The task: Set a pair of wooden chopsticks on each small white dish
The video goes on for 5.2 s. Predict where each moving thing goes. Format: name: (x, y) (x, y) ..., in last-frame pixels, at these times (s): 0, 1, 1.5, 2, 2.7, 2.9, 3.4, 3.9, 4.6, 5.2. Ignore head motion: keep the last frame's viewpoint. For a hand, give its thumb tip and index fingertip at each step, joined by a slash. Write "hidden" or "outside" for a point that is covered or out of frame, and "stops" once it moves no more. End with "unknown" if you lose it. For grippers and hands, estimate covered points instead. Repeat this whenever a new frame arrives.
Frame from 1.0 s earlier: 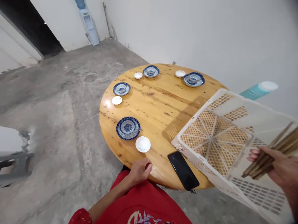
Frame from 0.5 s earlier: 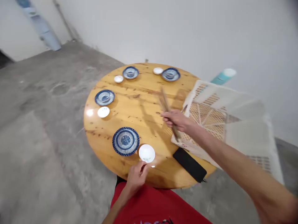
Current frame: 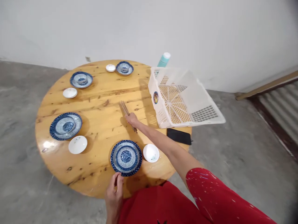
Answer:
bundle of wooden chopsticks: (128, 116) (122, 109) (125, 109) stops
pair of wooden chopsticks: hidden hidden hidden (130, 112) (141, 145) (145, 151) (152, 159) (153, 158) (151, 150) (151, 150)
left hand: (129, 171)/(127, 168) (117, 164)/(121, 164) (115, 158)/(118, 157) (115, 143)/(119, 145) (140, 136)/(141, 140) (144, 139)/(145, 141) (151, 148)/(150, 154) (151, 147)/(150, 154) (151, 136)/(150, 142) (149, 137)/(149, 142)
right hand: (126, 118)/(127, 119) (122, 112)/(124, 110) (128, 112)/(128, 113) (127, 112)/(132, 113) (139, 147)/(143, 149) (145, 154)/(146, 155) (152, 163)/(151, 165) (152, 161)/(151, 162) (153, 167)/(154, 168) (152, 165)/(154, 166)

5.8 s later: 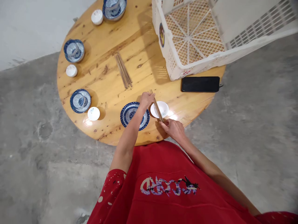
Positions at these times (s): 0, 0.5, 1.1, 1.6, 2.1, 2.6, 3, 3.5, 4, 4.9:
left hand: (154, 94)/(153, 100) (154, 93)/(153, 96) (154, 93)/(153, 97) (153, 93)/(153, 96) (134, 95)/(135, 97) (114, 151)/(117, 150) (103, 151)/(107, 150) (79, 152)/(84, 150) (74, 135)/(80, 135) (68, 109)/(74, 110)
right hand: (161, 123)/(166, 125) (164, 126)/(168, 127) (161, 127)/(166, 128) (162, 125)/(164, 127) (169, 124)/(172, 124) (164, 133)/(165, 131) (137, 146)/(140, 142) (113, 124)/(116, 125) (130, 81)/(133, 79) (130, 81)/(133, 81)

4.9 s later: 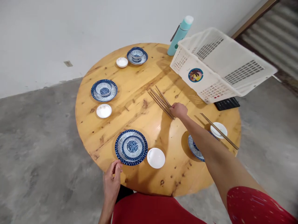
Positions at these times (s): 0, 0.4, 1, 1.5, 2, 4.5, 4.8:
pair of wooden chopsticks: (164, 99) (168, 97) (179, 131) (167, 131) (162, 151) (154, 149) (156, 153)
left hand: (118, 164)/(120, 162) (111, 157)/(114, 155) (130, 152)/(132, 150) (147, 155)/(148, 153) (167, 157)/(164, 163) unknown
right hand: (172, 110)/(172, 109) (171, 110)/(172, 111) (169, 134)/(168, 133) (165, 135)/(163, 134) (162, 172)/(162, 172) (151, 170)/(151, 175) (161, 172)/(159, 173)

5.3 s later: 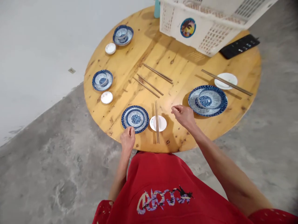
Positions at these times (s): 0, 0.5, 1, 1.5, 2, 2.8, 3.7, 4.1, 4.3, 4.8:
pair of wooden chopsticks: (149, 86) (144, 85) (140, 89) (136, 86) (124, 118) (86, 138) (88, 106) (99, 99) (103, 96) (107, 95)
left hand: (132, 128)/(134, 130) (127, 131)/(130, 132) (121, 130)/(124, 130) (117, 130)/(120, 132) (121, 136)/(122, 129) (84, 147)/(91, 149) (85, 116)/(86, 120) (95, 106)/(95, 110) (98, 103)/(97, 106) (100, 104)/(99, 107)
right hand: (173, 109)/(171, 110) (151, 92)/(155, 88) (150, 92)/(151, 88) (147, 89)/(148, 88) (124, 128)/(130, 126) (85, 138)/(95, 138) (93, 102)/(100, 107) (113, 90)/(115, 94) (117, 89)/(118, 91) (119, 89)/(119, 91)

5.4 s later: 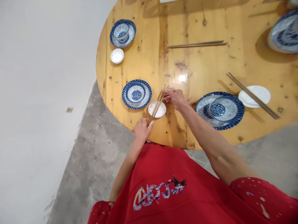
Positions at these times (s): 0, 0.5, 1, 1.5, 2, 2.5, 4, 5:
pair of wooden chopsticks: (157, 107) (160, 101) (159, 101) (158, 108) stops
pair of wooden chopsticks: (198, 44) (198, 44) (198, 44) (198, 44) (197, 47) (176, 64) (109, 82) (105, 68)
left hand: (153, 122)/(149, 123) (160, 109)/(154, 107) (159, 108)/(154, 107) (134, 117)/(135, 116) (131, 113)/(134, 113) (139, 113)/(143, 112) (87, 113)/(91, 112) (93, 75)/(96, 82)
right hand: (162, 89)/(164, 94) (177, 91)/(178, 96) (180, 91)/(180, 95) (191, 67)/(188, 67) (192, 54)/(191, 49) (181, 67)/(180, 68) (107, 90)/(109, 89) (105, 61)/(111, 67)

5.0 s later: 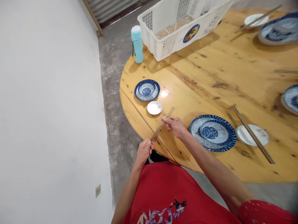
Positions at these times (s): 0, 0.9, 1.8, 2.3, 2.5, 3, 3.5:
pair of wooden chopsticks: (162, 125) (155, 105) stops
left hand: (151, 140)/(154, 145) (142, 114)/(142, 119) (141, 115)/(141, 119) (142, 118)/(142, 120) stops
right hand: (160, 119)/(163, 121) (165, 99)/(166, 99) (162, 98)/(165, 99) (162, 99)/(166, 100) stops

